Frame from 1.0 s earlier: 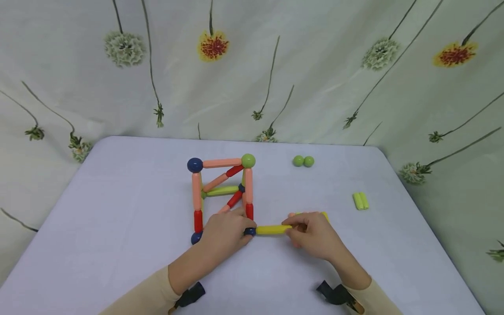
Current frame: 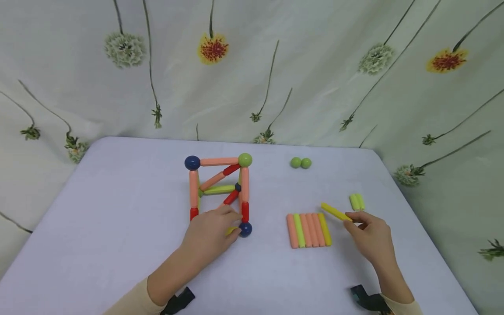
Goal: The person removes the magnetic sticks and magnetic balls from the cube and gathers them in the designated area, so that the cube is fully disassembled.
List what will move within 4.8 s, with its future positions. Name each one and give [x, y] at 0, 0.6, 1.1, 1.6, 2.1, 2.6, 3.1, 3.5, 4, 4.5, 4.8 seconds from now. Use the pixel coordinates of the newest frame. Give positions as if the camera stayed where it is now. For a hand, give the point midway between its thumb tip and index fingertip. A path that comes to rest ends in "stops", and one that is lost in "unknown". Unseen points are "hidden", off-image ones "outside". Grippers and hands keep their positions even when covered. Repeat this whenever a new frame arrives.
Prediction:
long yellow magnetic stick: [337, 214] [335, 228] [328, 230] stops
left hand: [231, 227] [219, 219] [204, 206] [178, 185] [178, 166] [192, 161] [222, 165] stops
right hand: [334, 217] [329, 236] [325, 236] [326, 229] [305, 207] [263, 174] [229, 162] [230, 162] [229, 162] [232, 158] [238, 162]

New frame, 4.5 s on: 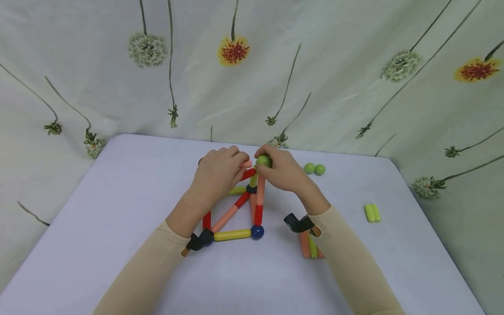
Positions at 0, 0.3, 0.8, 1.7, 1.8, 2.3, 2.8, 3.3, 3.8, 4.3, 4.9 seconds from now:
green magnetic ball: [264, 162] [269, 163] [271, 164] [288, 176] [290, 177] [299, 181] [299, 198] [291, 210] [288, 212] [299, 207] [347, 184]
long pink magnetic stick: [261, 188] [264, 188] [258, 183] [269, 193] [270, 194] [279, 198] [283, 216] [282, 223] [277, 224] [279, 225] [336, 204]
left hand: [237, 166] [237, 166] [238, 167] [237, 175] [241, 181] [255, 193] [261, 198] [268, 202] [267, 203] [259, 195] [260, 210]
right hand: [247, 162] [253, 165] [256, 168] [268, 176] [269, 176] [276, 178] [273, 193] [269, 203] [268, 207] [270, 198] [318, 177]

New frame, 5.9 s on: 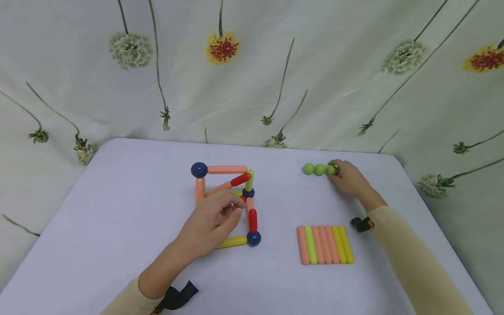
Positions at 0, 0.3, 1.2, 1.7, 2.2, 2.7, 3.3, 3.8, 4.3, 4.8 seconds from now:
green magnetic ball: [332, 170] [329, 171] [356, 193] [356, 193] [356, 193] [356, 193] [374, 231] [367, 223] [357, 191] [339, 174]
long pink magnetic stick: hidden hidden [366, 202] [361, 226] [355, 240] [353, 244] stops
right hand: [319, 169] [319, 169] [349, 176] [345, 217] [340, 231] [349, 223] [354, 216] [348, 208] [338, 184] [324, 175]

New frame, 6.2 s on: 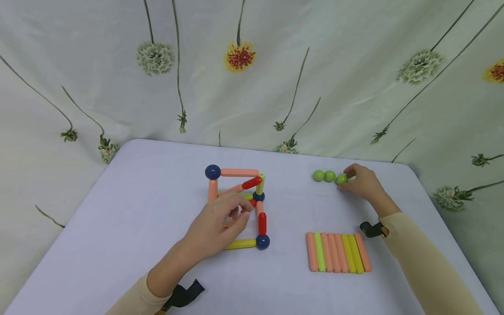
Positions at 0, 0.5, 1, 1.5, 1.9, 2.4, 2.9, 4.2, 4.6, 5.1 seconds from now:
green magnetic ball: [342, 179] [342, 179] [340, 177] [341, 178] [342, 179] [339, 183] [331, 186] stops
left hand: [240, 213] [240, 214] [240, 213] [240, 214] [240, 214] [240, 214] [240, 215] [241, 216] [241, 216] [227, 200]
right hand: [332, 180] [331, 179] [330, 177] [331, 177] [331, 178] [327, 184] [322, 187] [324, 187] [325, 187] [334, 187]

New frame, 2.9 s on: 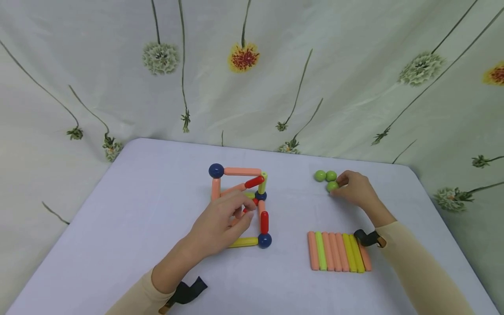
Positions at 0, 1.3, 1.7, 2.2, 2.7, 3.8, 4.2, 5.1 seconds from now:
short red magnetic stick: [265, 222] [265, 222] [265, 222] [265, 222] [265, 222] [266, 222] [275, 216] [361, 209]
left hand: [244, 213] [244, 214] [245, 214] [230, 198] [215, 188] [257, 236] [257, 239] [260, 243]
right hand: [324, 188] [325, 187] [327, 187] [336, 187] [307, 202] [255, 222] [262, 217] [348, 209]

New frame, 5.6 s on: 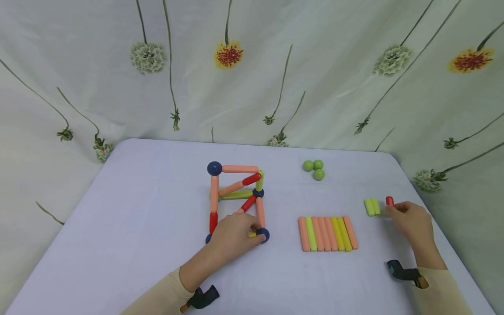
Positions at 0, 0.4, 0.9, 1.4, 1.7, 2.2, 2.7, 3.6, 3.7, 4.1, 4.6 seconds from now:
magnetic stick-and-ball cube frame: [237, 202] [237, 202] [237, 202] [237, 204] [237, 207] [236, 212] [244, 218] [236, 210] stops
dark blue magnetic ball: [214, 168] [214, 168] [214, 168] [214, 168] [211, 173] [205, 196] [221, 223] [208, 225] [208, 226] [208, 224] [215, 228]
left hand: [254, 234] [253, 231] [191, 197] [202, 193] [204, 196] [202, 220] [218, 246] [217, 243] [216, 244] [217, 244] [222, 247]
right hand: [380, 208] [381, 210] [325, 209] [253, 235] [254, 234] [266, 214] [260, 199] [213, 222] [214, 222] [214, 223] [220, 224]

